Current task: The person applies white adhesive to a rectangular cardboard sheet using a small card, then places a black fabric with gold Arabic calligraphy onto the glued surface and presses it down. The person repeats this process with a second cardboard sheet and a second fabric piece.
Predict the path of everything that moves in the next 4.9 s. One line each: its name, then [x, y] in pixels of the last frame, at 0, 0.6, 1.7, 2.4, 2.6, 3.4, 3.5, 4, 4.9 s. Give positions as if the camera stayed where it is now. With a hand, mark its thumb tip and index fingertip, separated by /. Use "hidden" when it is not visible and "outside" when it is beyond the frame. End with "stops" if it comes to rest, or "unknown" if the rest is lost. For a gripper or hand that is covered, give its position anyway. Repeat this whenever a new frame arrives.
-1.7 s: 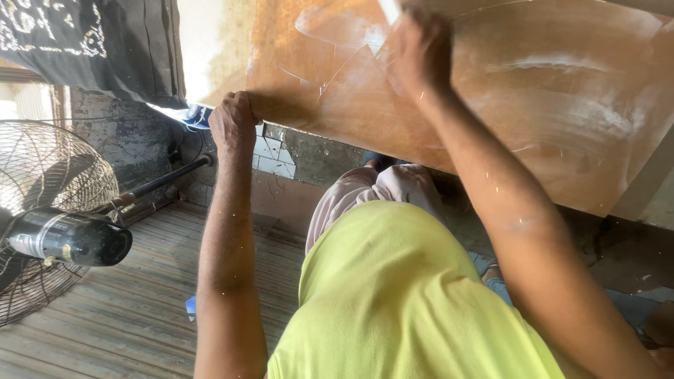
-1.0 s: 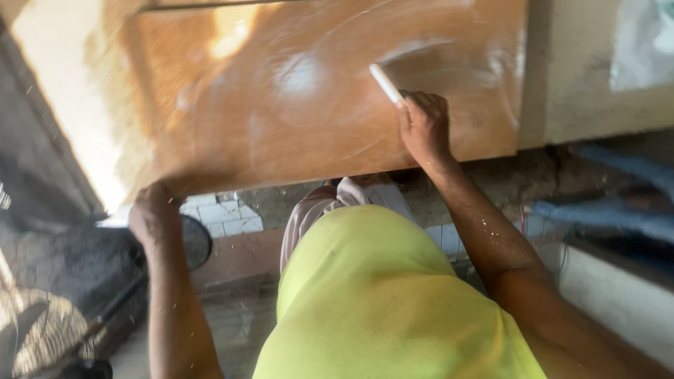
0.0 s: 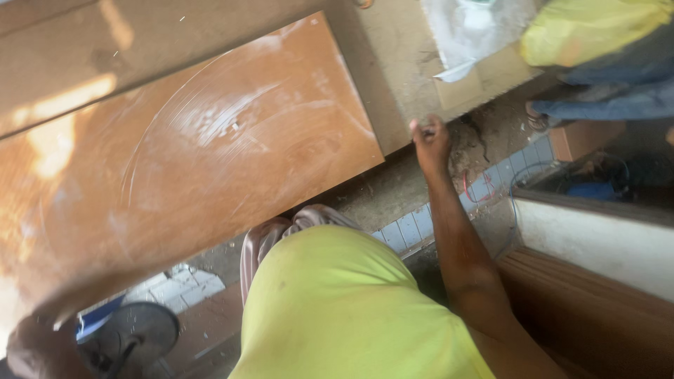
brown rectangular cardboard sheet: [195, 158] [186, 183] [184, 171] stops
black fabric with gold calligraphy: hidden hidden outside outside outside [176, 298] [184, 286] [202, 276] [101, 131]
left hand: [83, 311]/[52, 321] [101, 323]/[79, 327] outside outside [62, 330]/[53, 315] [26, 226]/[28, 228] [22, 250]/[22, 250] outside outside
right hand: [413, 126]/[423, 119] [385, 172]/[390, 161] [213, 237]/[202, 225] outside/[23, 335] [88, 321]/[87, 296] [411, 171]/[419, 170] [422, 162]/[428, 161] [429, 126]/[432, 123] [340, 14]/[348, 19]

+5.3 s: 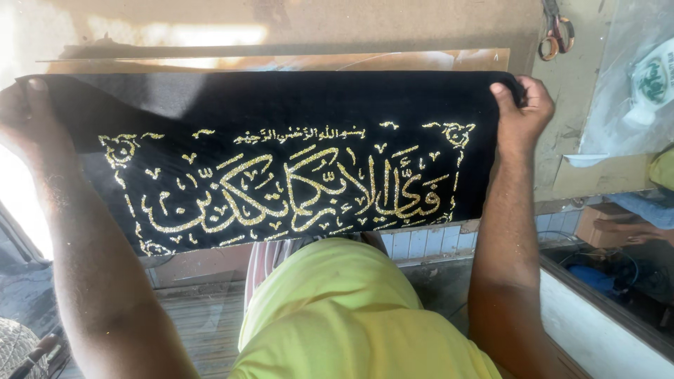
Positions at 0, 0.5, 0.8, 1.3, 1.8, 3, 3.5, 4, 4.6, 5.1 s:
black fabric with gold calligraphy: [295, 171] [297, 160] [298, 156] [299, 148] [304, 152] [299, 156] [308, 164] [302, 165] [312, 169] [305, 165]
left hand: [38, 84]/[35, 72] [44, 64]/[40, 62] [47, 55]/[42, 63] [47, 47]/[45, 61] [63, 59]/[52, 66] outside outside outside [3, 63]/[13, 55] [62, 177]/[66, 177]
right hand: [499, 84]/[511, 83] [509, 55]/[513, 57] [512, 47]/[518, 53] [515, 36]/[517, 62] [505, 47]/[514, 54] [574, 40]/[568, 63] [584, 47]/[578, 40] [529, 49]/[541, 51] [500, 61]/[513, 53] [487, 138]/[504, 127]

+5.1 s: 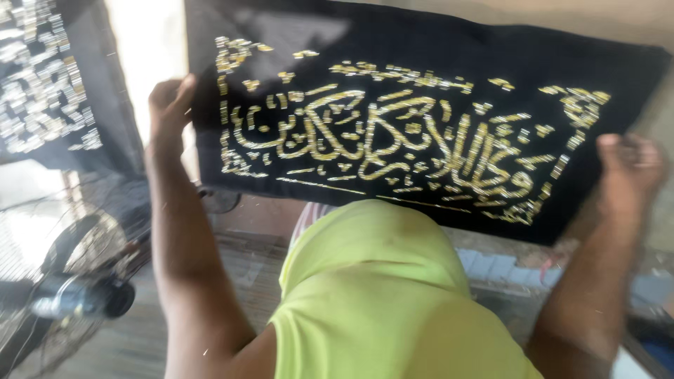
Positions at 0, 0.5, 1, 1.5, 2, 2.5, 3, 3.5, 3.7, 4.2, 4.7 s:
black fabric with gold calligraphy: [395, 121] [390, 119] [396, 160] [400, 154] stops
left hand: [189, 78]/[190, 82] [207, 127]/[196, 116] [358, 237]/[347, 184] [381, 233]/[384, 196] [373, 227]/[377, 195] [426, 261]/[430, 207] [451, 255]/[492, 237] [410, 245]/[407, 196] [361, 227]/[347, 176] [300, 184]/[302, 156] [277, 192]/[251, 151]
right hand: [598, 149]/[624, 142] [591, 197]/[606, 192] [450, 262]/[482, 218] [471, 238]/[469, 219] [454, 263]/[493, 229] [484, 254]/[510, 236] [503, 250]/[511, 237] [480, 265]/[512, 239] [420, 242]/[442, 209] [369, 224]/[374, 187] [377, 230]/[387, 191]

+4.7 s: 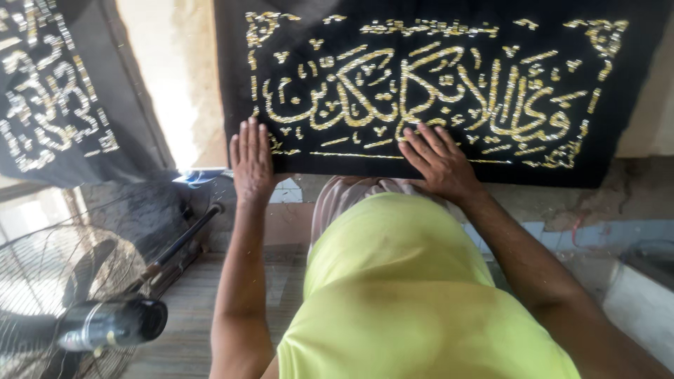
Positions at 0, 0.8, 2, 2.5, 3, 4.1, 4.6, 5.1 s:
left hand: [289, 169]/[258, 127] [313, 3]/outside [314, 9]/outside [306, 67]/[253, 31] [304, 76]/[256, 34] [306, 111]/[261, 80] [481, 148]/[454, 107] [610, 165]/[605, 114]
right hand: [401, 184]/[404, 143] [588, 7]/outside outside [589, 68]/[650, 37] [598, 90]/[659, 53] [573, 138]/[634, 105] [606, 106]/[668, 68] [594, 32]/outside

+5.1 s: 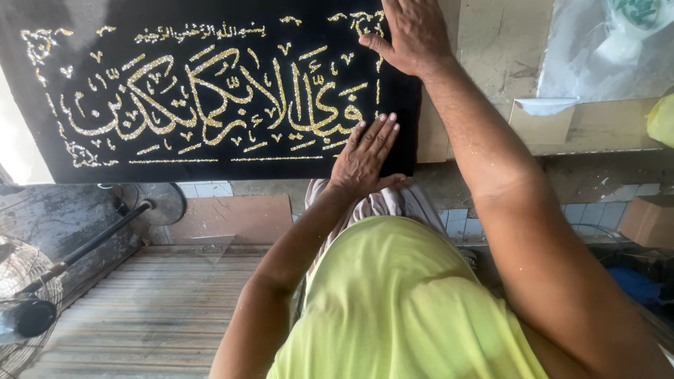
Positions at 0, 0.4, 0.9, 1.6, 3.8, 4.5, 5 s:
left hand: [406, 178]/[396, 124] [406, 178]/[397, 128] [300, 177]/[253, 143] [239, 179]/[203, 149] [126, 162]/[77, 147] [108, 146]/[68, 130] [227, 70]/[205, 11]
right hand: [363, 40]/outside [363, 42]/outside [266, 79]/[267, 6] [203, 91]/[195, 24] [59, 87]/[45, 35] [354, 11]/outside [311, 6]/outside

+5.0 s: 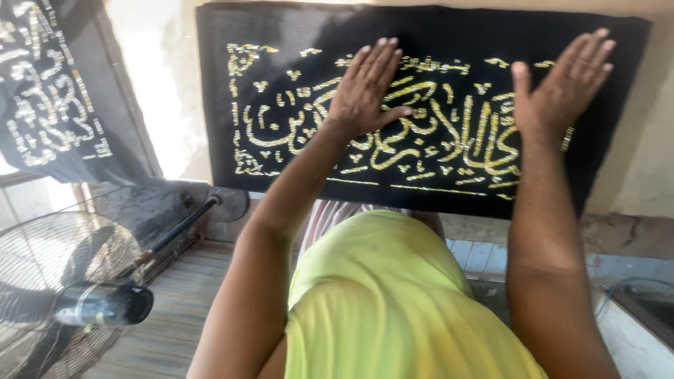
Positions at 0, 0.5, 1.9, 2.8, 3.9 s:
left hand: [411, 111]/[394, 50] [259, 70]/[221, 21] [261, 68]/[215, 20] [378, 220]/[359, 165] [395, 231]/[382, 171]
right hand: [516, 61]/[588, 32] [536, 71]/[601, 41] [544, 66]/[581, 49] [421, 161]/[451, 122] [504, 184]/[555, 151]

